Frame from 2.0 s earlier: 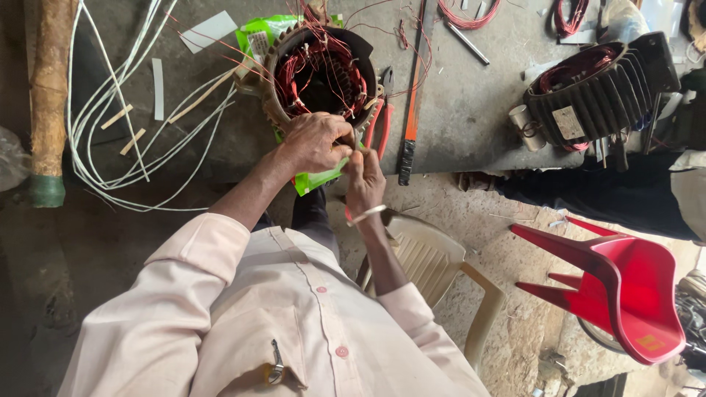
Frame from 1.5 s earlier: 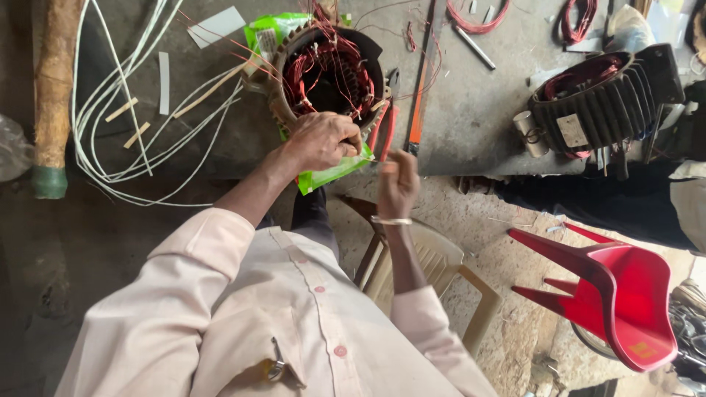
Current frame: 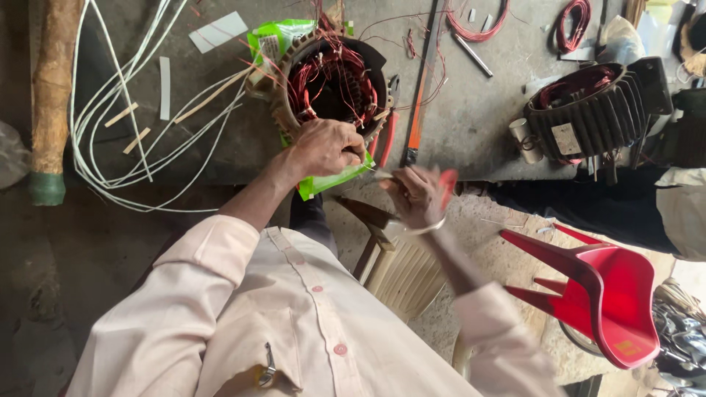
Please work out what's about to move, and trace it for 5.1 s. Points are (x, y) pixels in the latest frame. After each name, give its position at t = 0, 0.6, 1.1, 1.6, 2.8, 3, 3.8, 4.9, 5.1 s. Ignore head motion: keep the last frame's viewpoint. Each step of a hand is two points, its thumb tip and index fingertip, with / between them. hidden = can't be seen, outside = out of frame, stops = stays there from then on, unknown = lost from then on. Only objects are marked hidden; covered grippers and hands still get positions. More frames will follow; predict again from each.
red-handled scissors: (419, 182) (354, 226) (418, 173) (413, 148) (394, 192) (347, 208) (371, 203) (355, 234) (350, 225)
right hand: (378, 182)/(391, 180) (390, 176)/(373, 185) (358, 186)/(382, 174) (354, 183)/(377, 175) (359, 167)/(375, 171) (358, 166)/(356, 181) (385, 160)/(368, 166) (372, 190)/(374, 175) (370, 177)/(368, 165)

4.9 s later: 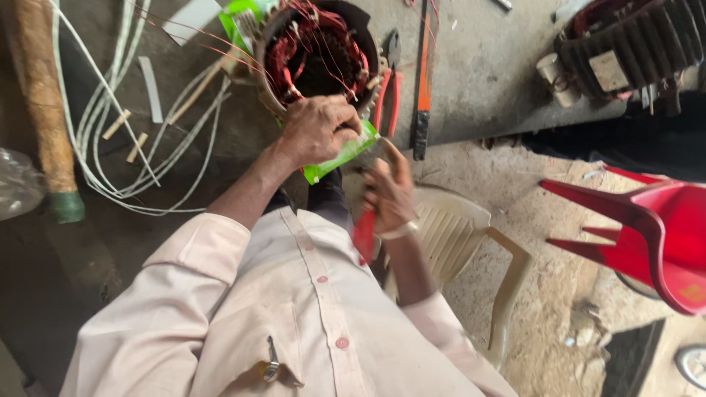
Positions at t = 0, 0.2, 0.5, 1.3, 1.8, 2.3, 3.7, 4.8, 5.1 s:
red-handled scissors: (370, 212) (363, 202) (354, 206) (364, 199) (368, 193) (421, 141) (366, 208) (437, 149) (432, 117)
left hand: (355, 137)/(352, 130) (355, 138)/(351, 132) (355, 137)/(351, 132) (354, 139)/(350, 133) (354, 139)/(351, 132) (347, 145)/(353, 140) (347, 141)/(350, 135) (339, 143)/(345, 137) (339, 146)/(345, 139)
right hand: (381, 164)/(383, 147) (378, 150)/(375, 136) (376, 152)/(369, 145) (365, 148)/(361, 141) (365, 140)/(364, 141) (358, 160)/(371, 148) (374, 155)/(366, 145) (369, 169)/(380, 149) (368, 161)/(376, 150)

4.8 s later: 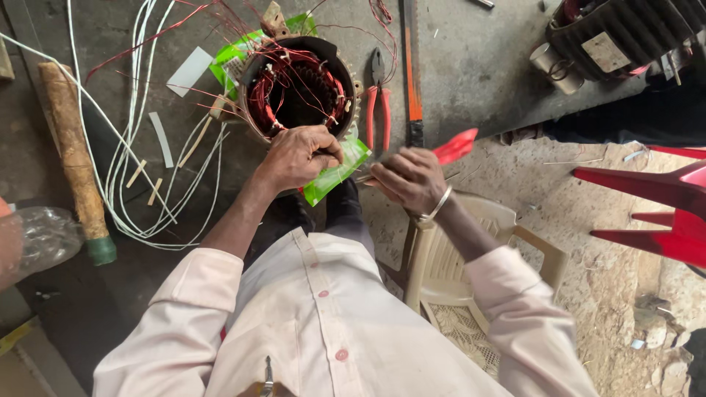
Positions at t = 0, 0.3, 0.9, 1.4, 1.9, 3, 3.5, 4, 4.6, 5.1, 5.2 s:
red-handled scissors: (425, 159) (417, 127) (363, 201) (407, 201) (402, 126) (407, 215) (415, 169) (365, 143) (364, 143) (386, 137) (381, 131)
left hand: (332, 164)/(337, 158) (333, 168)/(337, 160) (337, 164)/(339, 156) (339, 163)/(342, 155) (341, 158)/(343, 148) (347, 161)/(347, 162) (336, 150)/(332, 121) (308, 103)/(315, 92) (325, 118)/(333, 110) (323, 111)/(331, 107) (324, 112)/(334, 106)
right hand: (361, 186)/(369, 166) (361, 177)/(366, 166) (346, 166)/(339, 173) (373, 181)/(376, 169) (345, 174)/(361, 150) (406, 184)/(400, 185) (414, 133)/(405, 124) (322, 130)/(320, 97) (328, 123)/(335, 125) (337, 129)/(359, 121) (338, 119)/(355, 119)

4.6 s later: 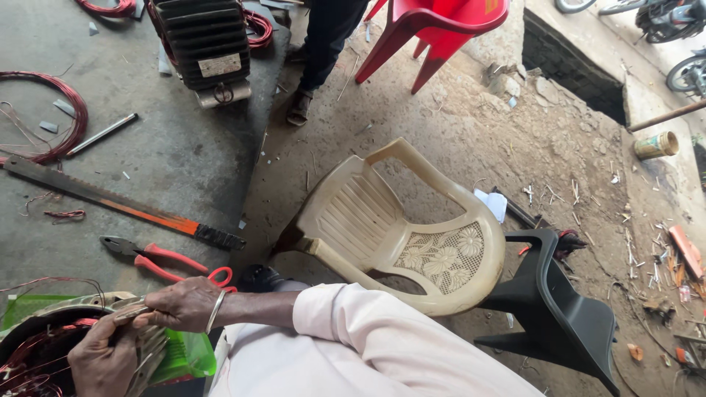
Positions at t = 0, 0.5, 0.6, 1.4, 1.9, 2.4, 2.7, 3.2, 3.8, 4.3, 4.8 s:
red-handled scissors: (185, 292) (185, 277) (177, 278) (168, 213) (144, 219) (143, 228) (119, 225) (211, 215) (211, 269) (195, 276) (182, 231)
left hand: (139, 318)/(137, 305) (132, 316)/(134, 305) (134, 315)/(136, 301) (163, 294)/(158, 282) (164, 286)/(165, 274) (162, 286)/(161, 270) (162, 282)/(159, 268) (162, 287)/(162, 275) (153, 294)/(157, 285) stops
right hand: (136, 328)/(151, 313) (143, 327)/(151, 299) (136, 319)/(146, 302) (192, 283)/(161, 279) (180, 285)/(161, 264) (171, 285)/(152, 270) (187, 267)/(154, 269) (198, 275)/(200, 253) (156, 297)/(167, 284) (152, 304)/(167, 295) (188, 294)/(181, 271)

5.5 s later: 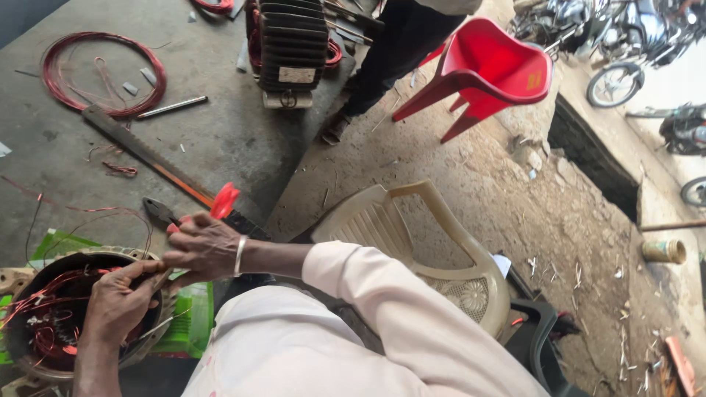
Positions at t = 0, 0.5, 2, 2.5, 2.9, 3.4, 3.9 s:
red-handled scissors: (210, 223) (173, 214) (247, 256) (239, 267) (245, 262) (245, 256) (240, 270)
left hand: (157, 276)/(165, 262) (166, 275)/(172, 268) (177, 268)/(179, 259) (184, 271)/(182, 260) (186, 272)/(185, 263) (186, 268)/(184, 258) (186, 267)/(185, 257)
right hand: (176, 291)/(168, 258) (186, 261)/(173, 255) (208, 259)/(200, 251) (197, 257)/(204, 259) (200, 256)/(205, 262) (210, 247)/(207, 251) (206, 260)/(198, 257)

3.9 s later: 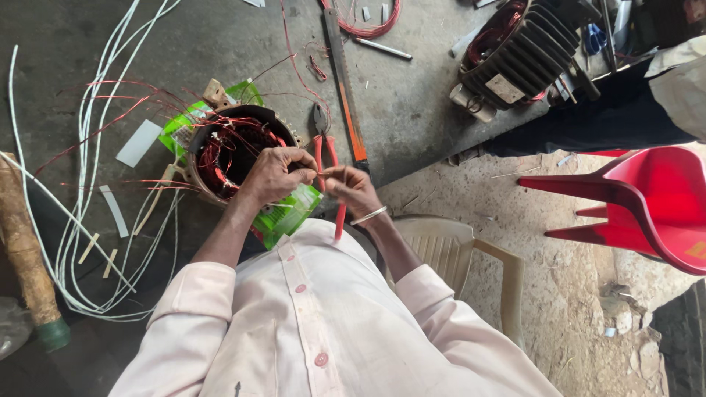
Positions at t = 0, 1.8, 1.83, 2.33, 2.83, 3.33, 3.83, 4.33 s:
red-handled scissors: (342, 207) (385, 148) (390, 154) (312, 223) (332, 197) (352, 172) (357, 186) (345, 215)
right hand: (327, 181)/(321, 174) (336, 188)/(354, 172) (340, 186)/(358, 174) (313, 160)/(298, 185) (313, 180)/(316, 188) (307, 188)/(327, 179) (313, 174)/(327, 172) (318, 178)/(318, 179)

